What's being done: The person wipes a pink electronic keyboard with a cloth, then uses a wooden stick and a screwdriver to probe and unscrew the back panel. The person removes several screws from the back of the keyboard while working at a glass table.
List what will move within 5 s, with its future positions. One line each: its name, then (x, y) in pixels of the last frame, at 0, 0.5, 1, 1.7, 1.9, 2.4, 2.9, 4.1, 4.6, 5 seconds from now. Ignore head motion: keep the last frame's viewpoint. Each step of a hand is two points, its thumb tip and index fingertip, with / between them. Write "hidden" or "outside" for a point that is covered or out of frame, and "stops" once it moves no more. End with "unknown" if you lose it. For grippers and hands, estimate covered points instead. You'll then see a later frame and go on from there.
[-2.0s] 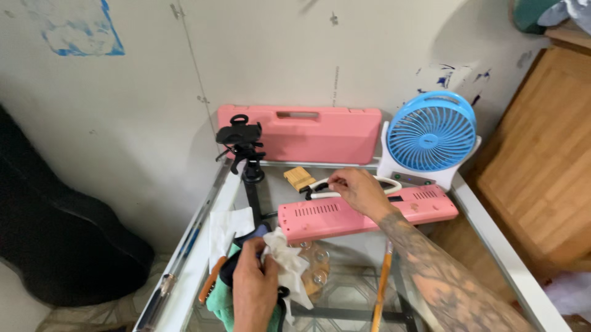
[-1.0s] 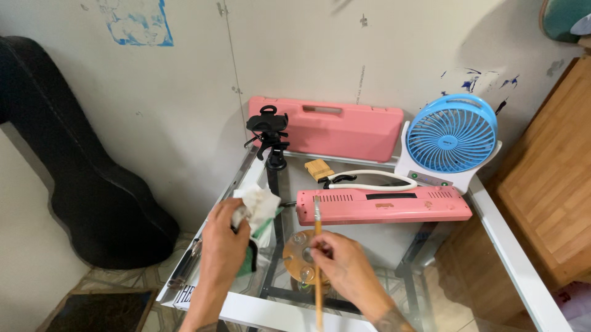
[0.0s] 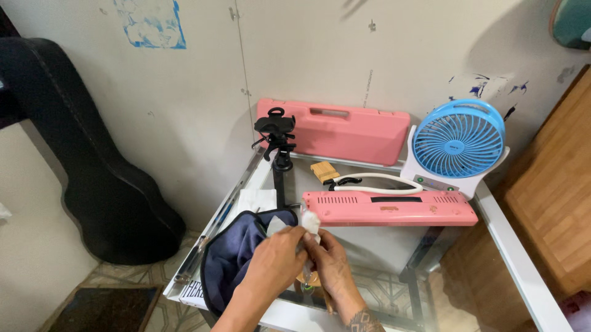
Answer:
pink melodica keyboard: (389, 208) (389, 208) (389, 208) (389, 208) (389, 208) (389, 208) (389, 208) (434, 223) (444, 222) (448, 250)
wooden-handled paintbrush: (317, 264) (292, 242) (272, 180) (240, 178) (247, 178) (240, 207) (312, 214) (379, 253) (389, 238) (382, 259)
navy and green cloth: (235, 254) (245, 252) (160, 215) (117, 237) (108, 254) (157, 264) (295, 252) (249, 259) stops
crumpled white tissue: (300, 228) (270, 252) (248, 204) (225, 182) (229, 182) (277, 188) stops
left hand: (304, 249)/(303, 237) (244, 261)/(232, 235) (134, 209)/(136, 201) (100, 227)/(102, 218) (94, 241)/(97, 232) (152, 251)/(156, 243) (300, 265)/(298, 241) (370, 222)/(357, 219) (382, 220)/(369, 218) (377, 242)/(361, 235)
right hand: (308, 238)/(303, 237) (280, 266)/(285, 253) (264, 200)/(268, 191) (223, 197)/(235, 185) (229, 194)/(243, 187) (238, 225)/(240, 224) (293, 215)/(291, 207) (492, 229)/(495, 224) (517, 230)/(523, 221) (535, 270)/(542, 265)

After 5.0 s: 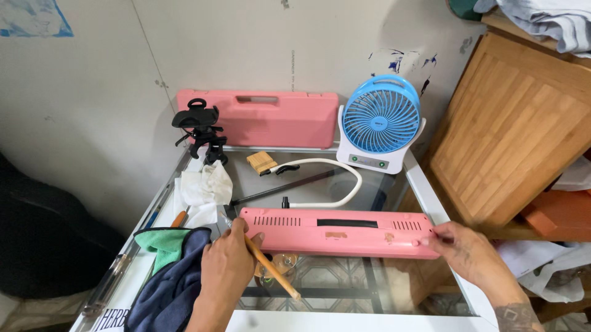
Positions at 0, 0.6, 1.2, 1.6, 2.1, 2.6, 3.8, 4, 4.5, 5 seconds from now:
pink melodica keyboard: (338, 232) (339, 235) (339, 235) (339, 235) (339, 235) (339, 235) (321, 226) (335, 231) (352, 241) (362, 251)
wooden-handled paintbrush: (261, 257) (264, 232) (300, 167) (291, 173) (270, 159) (240, 158) (224, 183) (259, 190) (277, 232) (260, 263)
white tube with black mouthpiece: (319, 183) (316, 177) (314, 159) (309, 162) (303, 160) (285, 153) (304, 167) stops
left hand: (259, 239)/(243, 233) (265, 210)/(264, 195) (299, 149)/(300, 142) (298, 151)/(296, 144) (263, 147)/(262, 137) (229, 150)/(228, 135) (247, 159)/(250, 151) (271, 178)/(272, 169) (270, 219)/(259, 217) (264, 242)/(252, 231)
right hand: (422, 238)/(429, 231) (330, 189)/(327, 182) (325, 152)/(322, 152) (321, 157)/(316, 152) (304, 157)/(303, 150) (259, 146)/(259, 141) (391, 243)/(398, 211) (405, 244)/(416, 211) (422, 263)/(448, 216) (449, 275)/(463, 252)

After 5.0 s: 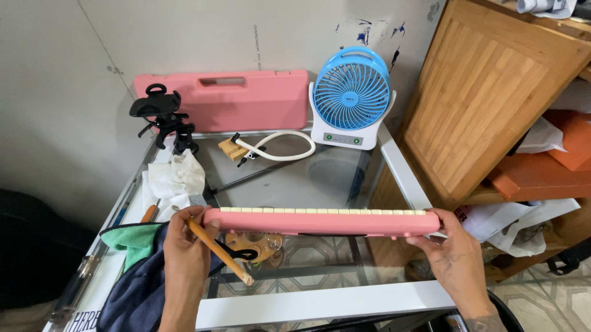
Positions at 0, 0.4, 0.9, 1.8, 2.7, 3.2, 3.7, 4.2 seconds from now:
pink melodica keyboard: (321, 222) (316, 220) (302, 219) (294, 221) (296, 215) (288, 217) (287, 225) (289, 232)
wooden-handled paintbrush: (212, 244) (215, 263) (187, 263) (174, 251) (159, 255) (151, 258) (169, 254) (171, 258)
left hand: (215, 222)/(202, 212) (218, 244)/(207, 222) (183, 240)/(181, 223) (195, 204)/(192, 194) (176, 212)/(174, 195) (165, 218)/(167, 199) (173, 223)/(168, 211) (175, 227)/(173, 217)
right hand: (412, 239)/(424, 213) (408, 245)/(408, 206) (393, 228)/(394, 208) (373, 209)/(381, 196) (395, 210)/(399, 191) (386, 209)/(389, 192) (382, 210)/(384, 201) (380, 215)/(385, 206)

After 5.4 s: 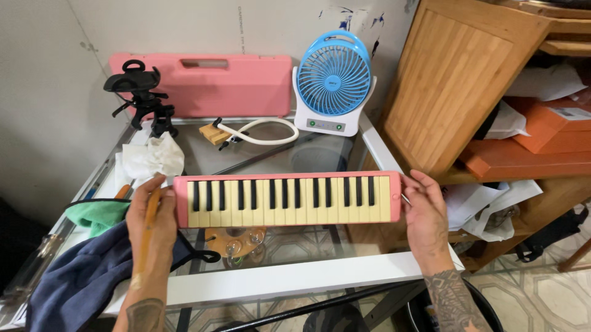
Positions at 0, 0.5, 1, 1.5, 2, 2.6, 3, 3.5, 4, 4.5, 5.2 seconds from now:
pink melodica keyboard: (288, 200) (288, 194) (298, 185) (293, 167) (276, 156) (275, 160) (279, 163) (278, 160) (277, 140) (299, 132) (279, 136)
wooden-handled paintbrush: (147, 232) (119, 231) (146, 205) (120, 184) (106, 164) (111, 170) (115, 173) (103, 174) (62, 127) (16, 99) (55, 133)
left hand: (169, 192)/(165, 179) (161, 195)/(155, 172) (178, 177)/(177, 158) (155, 160)/(158, 143) (154, 155)/(152, 132) (156, 161)/(155, 136) (158, 165)/(159, 138) (155, 154)/(149, 137) (136, 134)/(116, 100) (126, 101)/(104, 87) (136, 126)/(116, 101)
right hand: (411, 190)/(409, 173) (398, 203)/(398, 176) (402, 192)/(403, 172) (371, 181)/(376, 157) (350, 174)/(364, 148) (351, 181)/(357, 149) (354, 183)/(361, 149) (353, 183)/(364, 151) (355, 171)/(377, 140) (362, 158)/(395, 134) (358, 171)/(387, 141)

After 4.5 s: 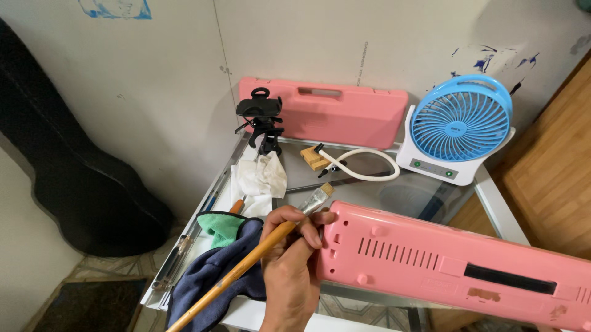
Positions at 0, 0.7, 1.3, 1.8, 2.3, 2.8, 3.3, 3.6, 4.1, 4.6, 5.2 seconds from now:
pink melodica keyboard: (476, 272) (439, 263) (419, 276) (421, 278) (421, 275) (422, 275) (422, 275) (422, 273) (422, 274) (432, 279) (428, 284)
wooden-handled paintbrush: (251, 258) (244, 259) (235, 258) (265, 258) (282, 177) (299, 205) (298, 208) (302, 205) stops
left hand: (314, 232)/(300, 219) (305, 237)/(293, 212) (290, 240)/(290, 219) (306, 246)/(310, 232) (307, 212)/(290, 231) (309, 231)/(302, 228) (314, 232)/(306, 231) (306, 249)/(308, 240) (307, 284)/(301, 272) (313, 270)/(308, 255) (318, 277)/(312, 254)
right hand: (525, 284)/(589, 273) (527, 312)/(585, 290) (553, 323)/(552, 300) (558, 280)/(551, 273) (545, 283)/(544, 269) (546, 292)/(549, 272) (543, 291)/(547, 273) (545, 288)/(549, 272) (542, 294)/(548, 273) outside (570, 317)/(551, 283)

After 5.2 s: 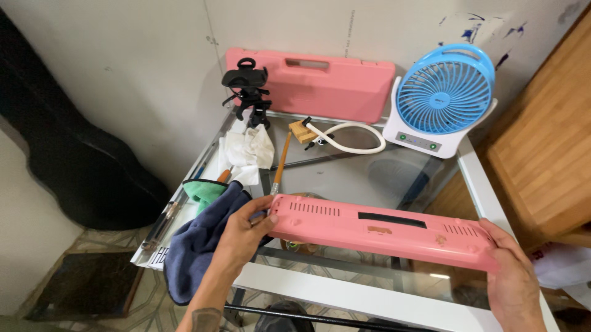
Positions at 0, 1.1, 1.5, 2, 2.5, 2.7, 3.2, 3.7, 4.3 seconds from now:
blue-handled screwdriver: (201, 169) (201, 169) (201, 169) (201, 169) (202, 160) (209, 157) (209, 151) (213, 103) (279, 202)
left hand: (275, 218)/(273, 200) (274, 235)/(269, 210) (218, 172)/(219, 166) (196, 158)/(193, 156) (208, 144)/(231, 132) (213, 141)/(231, 133) (234, 134)/(235, 125) (213, 74)/(207, 75) (298, 205)/(281, 204)
right hand: (492, 250)/(482, 225) (492, 256)/(497, 221) (487, 245)/(483, 231) (491, 236)/(487, 226) (481, 225)/(476, 217) (481, 220)/(473, 212) (484, 215)/(480, 208) (488, 226)/(490, 212) (486, 250)/(489, 230)

